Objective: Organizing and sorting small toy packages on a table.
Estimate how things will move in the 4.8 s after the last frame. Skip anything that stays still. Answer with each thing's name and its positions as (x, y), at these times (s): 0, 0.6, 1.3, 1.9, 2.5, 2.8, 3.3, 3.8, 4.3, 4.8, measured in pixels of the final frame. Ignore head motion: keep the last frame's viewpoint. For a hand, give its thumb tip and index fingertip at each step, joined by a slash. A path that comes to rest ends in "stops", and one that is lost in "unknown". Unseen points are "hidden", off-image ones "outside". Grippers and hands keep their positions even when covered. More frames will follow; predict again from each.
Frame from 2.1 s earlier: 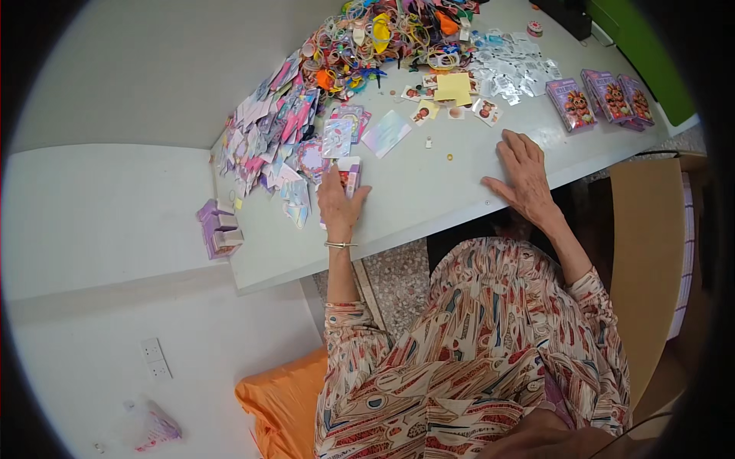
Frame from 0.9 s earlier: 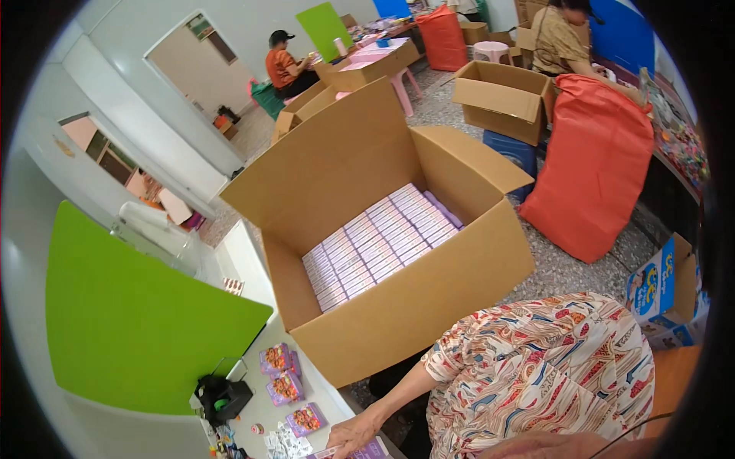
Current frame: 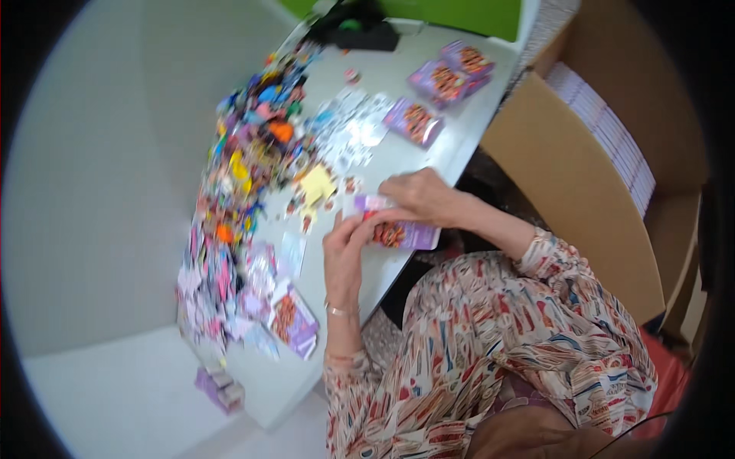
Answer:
purple toy box: (394, 231) (401, 206) (409, 218) (411, 220) (412, 224) (417, 225) (401, 196) (428, 179) (410, 195) (410, 188)
left hand: (369, 223)/(374, 225) (374, 219)/(359, 199) (399, 233)/(375, 195) (395, 227)/(372, 199) (378, 220)/(376, 209) (389, 230)/(385, 213) (372, 204)/(373, 194) (354, 184)/(341, 185) (369, 195)/(369, 194) (352, 162)/(339, 166)
right hand: (380, 225)/(387, 192) (399, 228)/(406, 199) (412, 240)/(404, 220) (408, 239)/(405, 219) (413, 247)/(411, 221) (411, 245)/(410, 218) (415, 235)/(396, 170) (435, 201)/(427, 148) (430, 214)/(417, 167) (428, 211)/(421, 168)

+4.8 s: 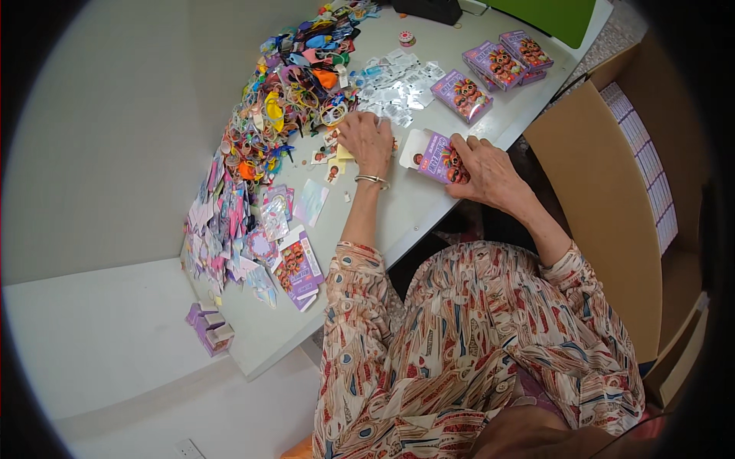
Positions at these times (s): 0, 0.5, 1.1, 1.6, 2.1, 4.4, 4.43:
purple toy box: (443, 160) (438, 165) (423, 167) (424, 169) (417, 177) (412, 168) (414, 167)
iridescent pastel card: (310, 202) (310, 202) (317, 195) (319, 204) (385, 181) hidden hidden
left hand: (389, 122)/(375, 124) (409, 149)/(405, 143) (318, 193)/(308, 186) (306, 196)/(301, 192) (370, 177)/(373, 157) (317, 123)/(312, 123) (319, 121)/(316, 122)
right hand: (457, 187)/(459, 142) (450, 193)/(451, 148) (428, 198)/(432, 150) (429, 189)/(427, 142) (428, 199)/(421, 150) (417, 194)/(424, 146) (420, 193)/(427, 146)

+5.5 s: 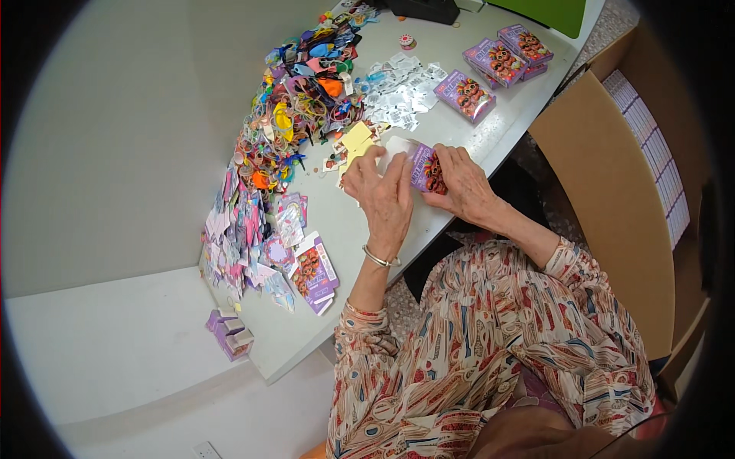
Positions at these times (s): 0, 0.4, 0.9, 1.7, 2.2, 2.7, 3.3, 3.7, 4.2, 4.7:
purple toy box: (428, 170) (427, 171) (426, 177) (429, 174) (433, 179) (434, 190) (456, 108) (460, 94) (463, 94) (457, 96)
left hand: (404, 168)/(402, 156) (416, 184)/(403, 165) (419, 182)/(412, 157) (418, 170)/(413, 156) (410, 175)/(409, 161) (421, 190)/(417, 170) (427, 186)/(407, 161) (428, 171)/(417, 154) (431, 94)/(428, 82) (438, 100)/(434, 87)
right hand: (431, 196)/(436, 148) (428, 194)/(436, 133) (433, 196)/(425, 145) (433, 195)/(431, 141) (439, 201)/(433, 151) (433, 206)/(426, 154) (450, 129)/(466, 76) (468, 117)/(468, 77) stops

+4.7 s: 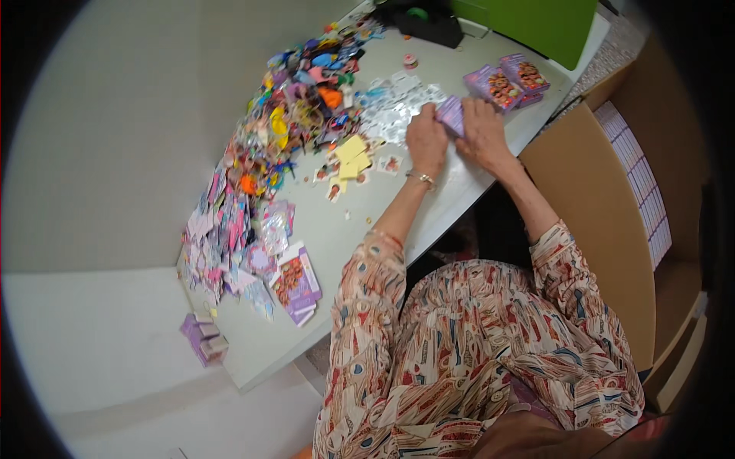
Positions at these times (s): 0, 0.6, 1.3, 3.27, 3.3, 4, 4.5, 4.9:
purple toy box: (295, 281) (295, 281) (374, 223) (425, 225) (423, 225) (428, 234) (431, 237) (403, 216)
left hand: (435, 118)/(433, 106) (336, 236)/(301, 223) (351, 234)/(346, 227) (395, 228)/(381, 205) (391, 227)/(382, 207) (395, 237)/(394, 219) (405, 229)/(402, 214) (377, 210)/(378, 200)
right hand: (464, 137)/(465, 100) (450, 116)/(458, 83) (366, 245)/(373, 203) (413, 251)/(417, 215) (413, 251)/(417, 214) (418, 259)/(416, 215) (419, 260)/(417, 217) (434, 245)/(416, 174)

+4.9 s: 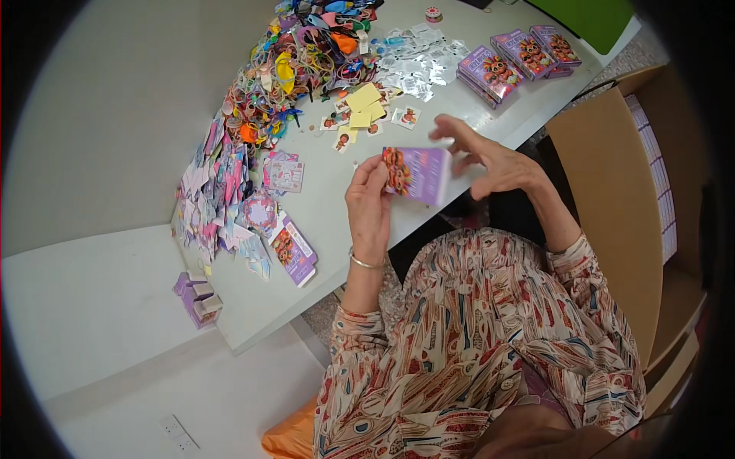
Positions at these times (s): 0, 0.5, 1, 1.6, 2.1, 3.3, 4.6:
purple toy box: (415, 174) (474, 136) (473, 137) (458, 153) (447, 136) stops
small cartoon sticker: hidden hidden (381, 123) (426, 144) hidden hidden hidden
left hand: (390, 165)/(390, 155) (412, 122)/(397, 113) (399, 116)/(391, 114) (423, 154)/(424, 141) (333, 104)/(333, 102) (369, 60)/(367, 59) (303, 174)/(287, 180)
right hand: (452, 208)/(435, 130) (468, 161)/(478, 112) (482, 163)/(488, 118) (476, 179)/(472, 137) (452, 167)/(455, 111) (449, 165)/(454, 114) (458, 162)/(463, 117)

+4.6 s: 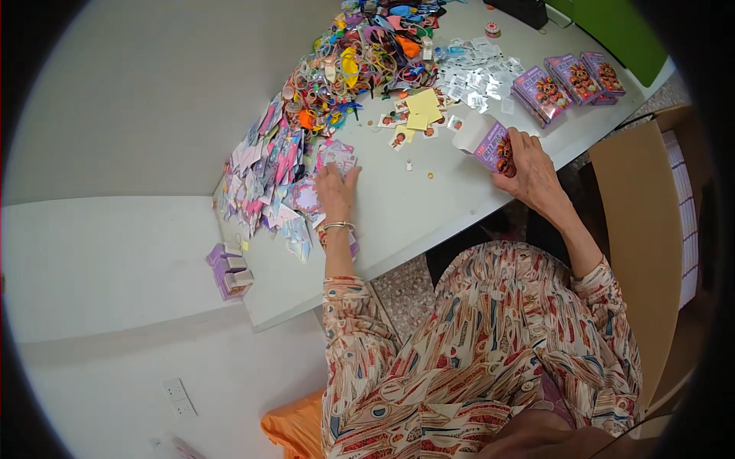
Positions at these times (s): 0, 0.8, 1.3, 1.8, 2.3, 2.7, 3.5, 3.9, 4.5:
pink patterned sticker sheet: (338, 160) (459, 140) (462, 142) hidden hidden hidden hidden hidden hidden
blue charm with elastic loops: hidden hidden hidden hidden hidden (367, 92) (385, 118) (346, 115) (351, 117)
left hand: (354, 167)/(338, 171) (433, 146)/(428, 137) (436, 140)/(433, 132) (463, 140)/(468, 134) (385, 85)/(375, 82) (369, 87)/(367, 88) (374, 111)/(378, 110) (328, 118)/(329, 117) (338, 103)/(338, 106)

